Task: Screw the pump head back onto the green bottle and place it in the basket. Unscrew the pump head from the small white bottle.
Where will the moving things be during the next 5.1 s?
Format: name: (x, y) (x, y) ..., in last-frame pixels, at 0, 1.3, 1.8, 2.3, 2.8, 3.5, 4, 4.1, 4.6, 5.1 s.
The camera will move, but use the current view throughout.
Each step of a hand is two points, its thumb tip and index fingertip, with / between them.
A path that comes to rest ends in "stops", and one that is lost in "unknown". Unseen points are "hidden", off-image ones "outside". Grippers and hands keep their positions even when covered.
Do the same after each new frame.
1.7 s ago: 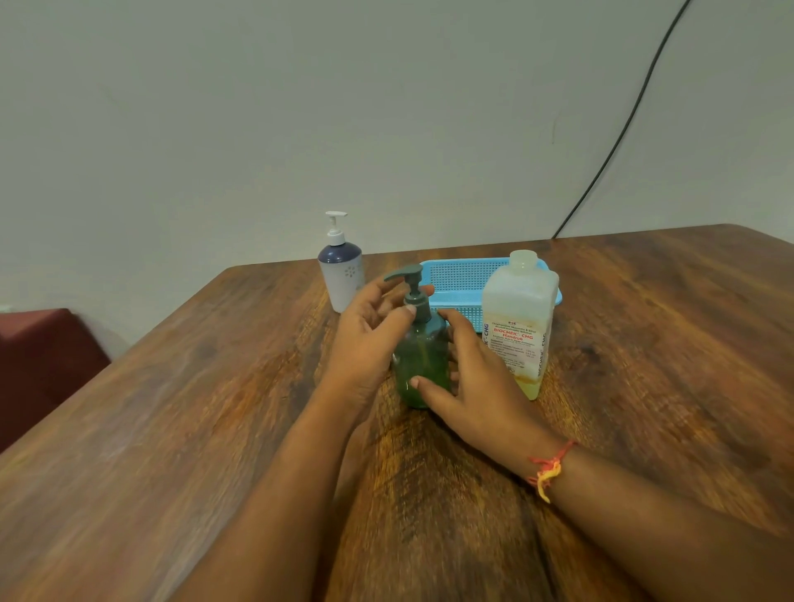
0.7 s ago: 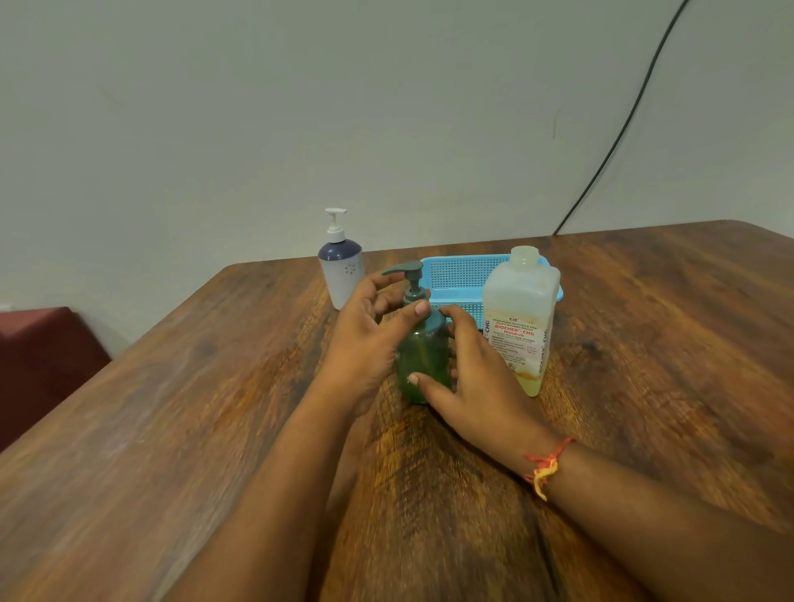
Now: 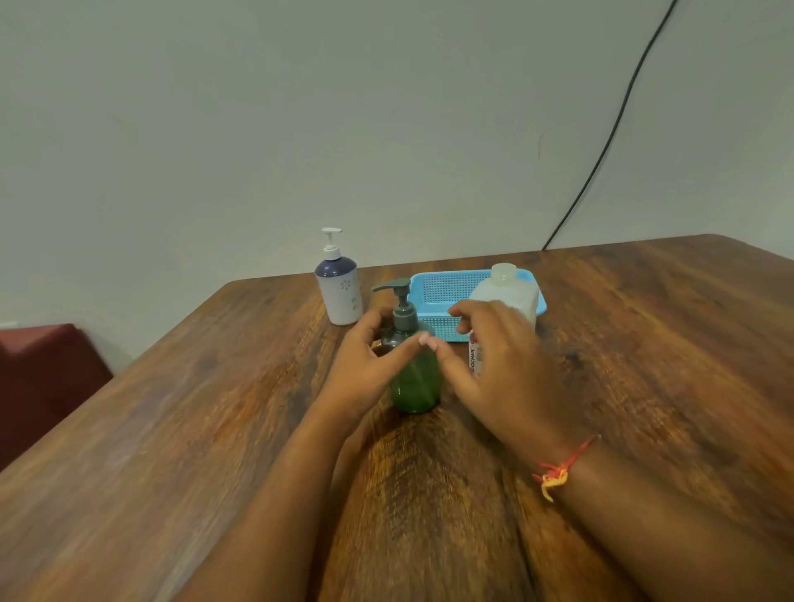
green pump bottle: (413, 366) (434, 282) stops
small white and purple bottle: (339, 290) (339, 290) (339, 290) (341, 287) (346, 284) (433, 378) stops
large translucent white bottle: (504, 310) (497, 336) (499, 325) stops
white pump head with short tube: (331, 248) (331, 248) (331, 248) (333, 249) (335, 231) (410, 300) (411, 298) (408, 298) (398, 308) (408, 301)
left hand: (430, 339)/(413, 309) (455, 282)/(425, 266) (360, 276)/(321, 281) (358, 287)/(325, 285) (360, 287)/(330, 276) (398, 306)/(423, 306) (424, 300)/(436, 308) (429, 300)/(428, 306) (442, 300)/(426, 308) (438, 306)/(423, 304)
right hand: (441, 335)/(465, 301) (472, 330)/(527, 275) (467, 326)/(514, 277) (436, 353)/(450, 327) (422, 361)/(432, 317) (408, 394)/(428, 316) (410, 402)/(428, 327) (409, 404)/(431, 326) (403, 410)/(432, 332) (406, 406)/(433, 322)

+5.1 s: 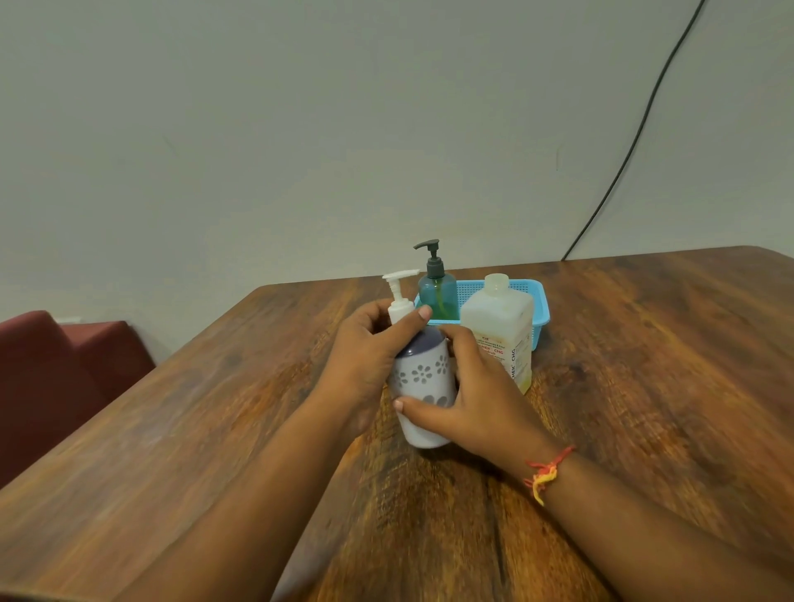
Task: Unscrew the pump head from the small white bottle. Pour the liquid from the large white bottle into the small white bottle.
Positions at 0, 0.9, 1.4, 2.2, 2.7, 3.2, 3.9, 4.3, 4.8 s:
small white and purple bottle: (423, 384) (421, 380) (415, 387) (417, 385) (419, 383) (422, 386) (440, 373) (442, 369) (447, 373)
large translucent white bottle: (499, 333) (499, 333) (499, 333) (499, 333) (499, 333) (499, 333) (500, 342) (505, 333) (517, 303)
white pump head with short tube: (401, 307) (398, 287) (300, 244) (370, 395) (359, 403) stops
left hand: (429, 312)/(418, 310) (406, 290)/(397, 302) (296, 228)/(302, 243) (385, 400)/(366, 397) (387, 361)/(381, 351) (425, 369)/(405, 330) (456, 361)/(435, 321) (465, 363)/(435, 316) (471, 369)/(440, 316)
right hand: (393, 403)/(426, 327) (393, 402)/(429, 325) (392, 415)/(419, 332) (392, 408)/(423, 328) (395, 412)/(429, 326) (398, 404)/(433, 310) (476, 344)/(518, 294) (486, 345)/(523, 284) (503, 336)/(520, 269)

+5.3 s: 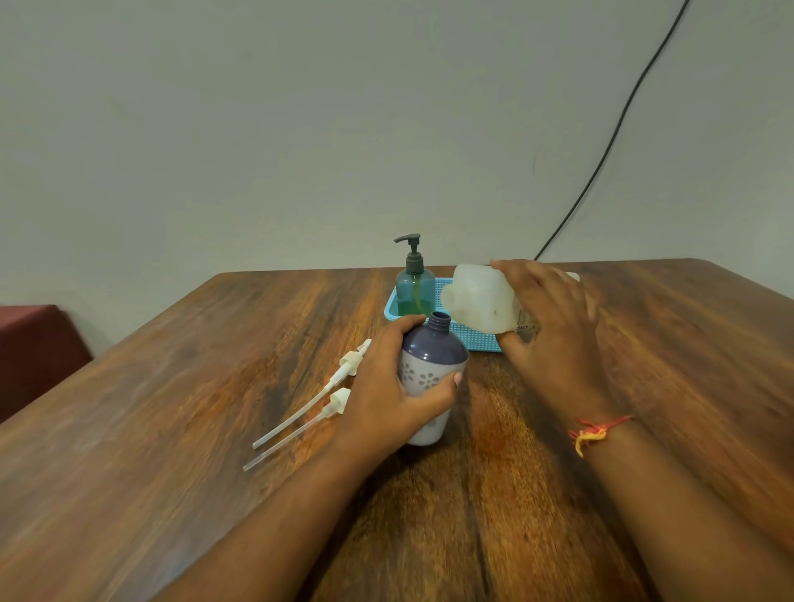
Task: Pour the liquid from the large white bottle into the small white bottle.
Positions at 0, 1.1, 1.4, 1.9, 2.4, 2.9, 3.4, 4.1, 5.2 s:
large translucent white bottle: (502, 300) (514, 292) (515, 290) (519, 286) (521, 283) (522, 282) (525, 278) (526, 276) (529, 272)
right hand: (505, 330)/(501, 263) (518, 328)/(499, 261) (518, 326)/(501, 259) (524, 326)/(500, 257) (528, 326)/(501, 257) (530, 324)/(501, 256) (533, 323)/(500, 254) stops

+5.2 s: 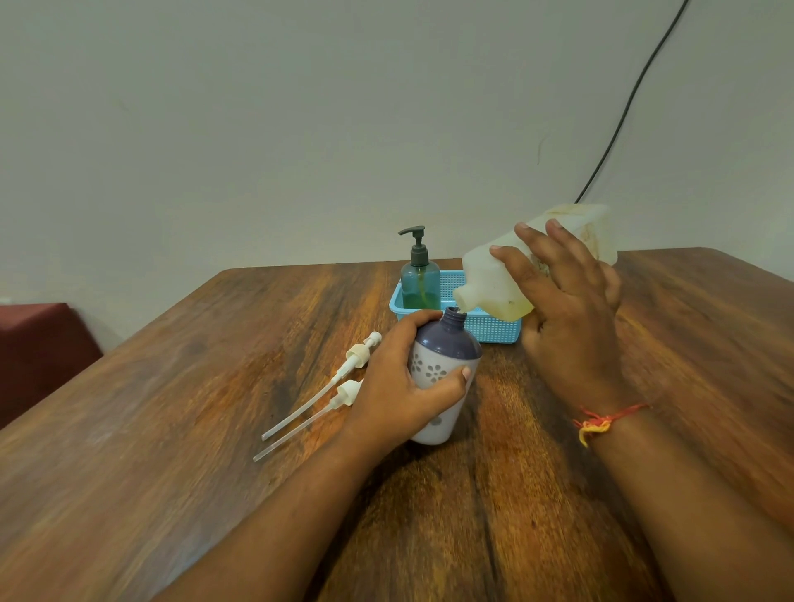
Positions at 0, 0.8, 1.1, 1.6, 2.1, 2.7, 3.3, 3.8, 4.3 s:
large translucent white bottle: (535, 262) (536, 258) (536, 257) (538, 252) (539, 247) (540, 241) (541, 236) (516, 269) (495, 334)
right hand: (542, 308)/(505, 242) (543, 303)/(505, 243) (542, 302)/(502, 244) (544, 292)/(502, 242) (532, 282)/(498, 241) (526, 269)/(492, 238) (522, 267)/(489, 241) (523, 307)/(501, 246) (477, 338)/(512, 278)

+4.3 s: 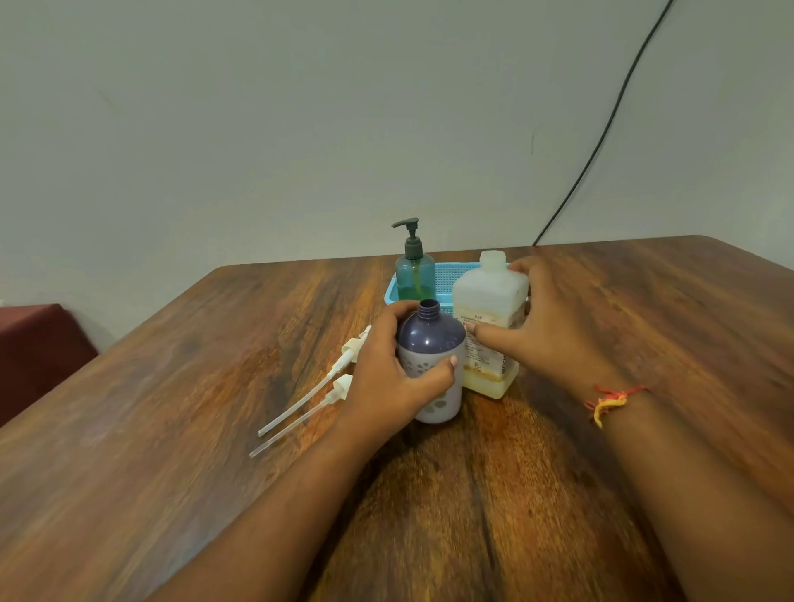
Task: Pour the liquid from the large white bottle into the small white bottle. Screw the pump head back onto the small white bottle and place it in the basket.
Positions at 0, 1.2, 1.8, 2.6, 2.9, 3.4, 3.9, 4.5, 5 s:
small white and purple bottle: (432, 364) (445, 374) (450, 369) stops
large translucent white bottle: (490, 325) (500, 293) stops
white pump head with short tube: (340, 390) (354, 382) (343, 211) (384, 210) (430, 270) (432, 301) stops
left hand: (451, 365)/(423, 305) (367, 391)/(357, 368) (324, 196)/(329, 193) (369, 191)/(363, 190) (423, 273)/(414, 259) (416, 308)/(421, 289) (432, 318)/(428, 288) (433, 312)/(410, 274) (442, 311)/(411, 269)
right hand: (472, 330)/(507, 269) (421, 356)/(445, 312) (416, 360)/(433, 319) (415, 360)/(432, 314) (417, 356)/(443, 309) (416, 357)/(448, 304) stops

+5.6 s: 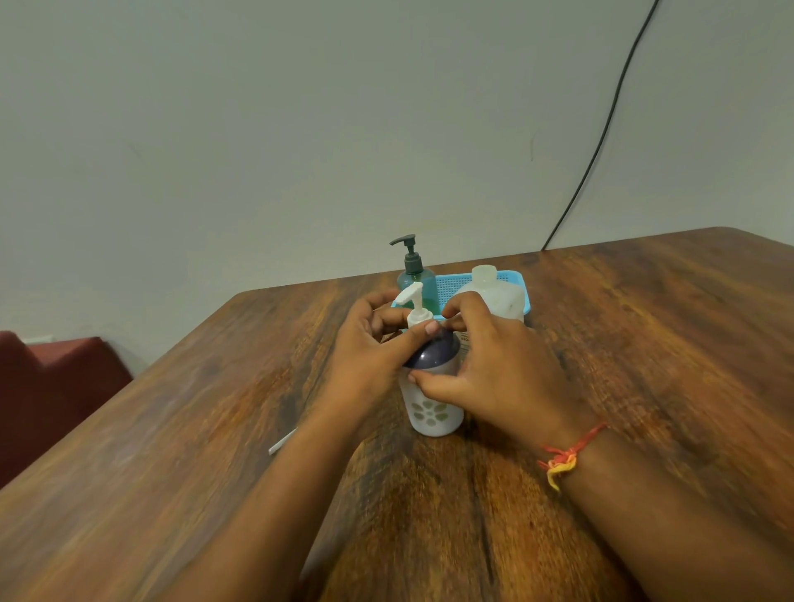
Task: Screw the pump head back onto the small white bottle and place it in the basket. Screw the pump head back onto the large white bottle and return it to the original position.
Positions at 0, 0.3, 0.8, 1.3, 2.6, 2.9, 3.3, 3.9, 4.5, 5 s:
small white and purple bottle: (432, 380) (432, 381) (435, 381) (432, 379) (485, 271) stops
large translucent white bottle: (490, 303) (490, 303) (490, 303) (491, 337) (490, 337) (490, 337) (490, 337) (487, 336) (484, 339) (477, 345)
white pump head with short tube: (419, 315) (420, 314) (421, 315) (421, 317) (484, 243) stops
white pump head with long tube: (283, 441) (283, 441) (283, 441) (283, 441) hidden hidden hidden (362, 361) (343, 190) (391, 99)
left hand: (435, 328)/(403, 297) (428, 325)/(415, 301) (416, 335)/(407, 304) (447, 383)/(418, 321) (493, 285)/(472, 253) (485, 287)/(469, 257) (464, 264)/(456, 240) (373, 372)/(354, 358) (348, 199)/(355, 199) (396, 121)/(409, 127)
right hand: (412, 374)/(442, 316) (412, 374)/(443, 318) (417, 364)/(443, 300) (478, 295)/(509, 278) (576, 273)/(532, 289) (569, 270)/(526, 287) (551, 271)/(518, 281) (469, 330)/(501, 279) (469, 328)/(493, 280) (458, 340)/(482, 282)

